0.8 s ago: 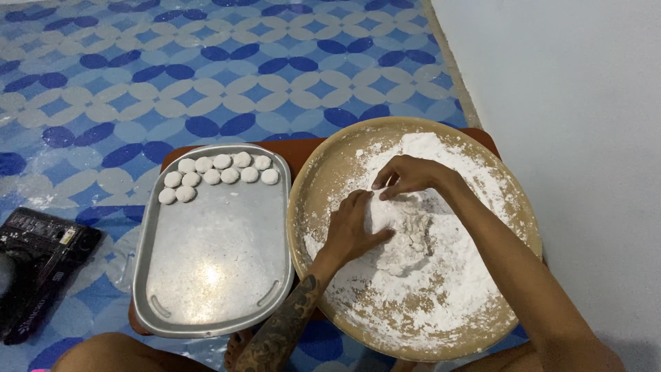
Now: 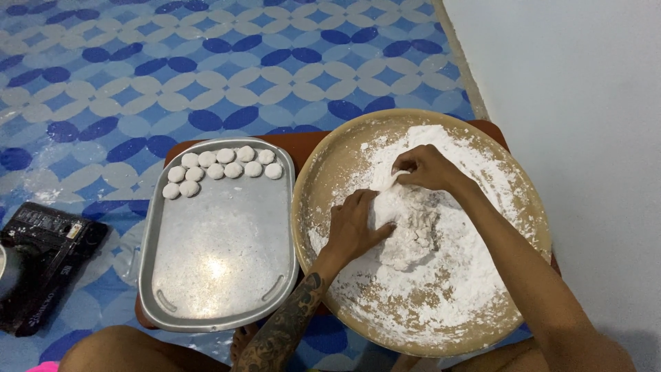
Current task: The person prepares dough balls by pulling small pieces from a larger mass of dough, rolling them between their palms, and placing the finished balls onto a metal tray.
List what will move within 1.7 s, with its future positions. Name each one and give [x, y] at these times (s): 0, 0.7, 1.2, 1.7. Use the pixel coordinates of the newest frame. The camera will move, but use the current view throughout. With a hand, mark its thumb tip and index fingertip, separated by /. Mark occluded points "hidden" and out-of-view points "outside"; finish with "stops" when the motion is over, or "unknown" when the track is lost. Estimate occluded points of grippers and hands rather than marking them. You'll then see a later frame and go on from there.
small piece of white dough: [398, 176] [404, 176] [425, 170] [458, 142]
right hand: [398, 181]/[394, 174] [405, 183]/[397, 175] [423, 178]/[415, 165] [451, 161]/[444, 134]

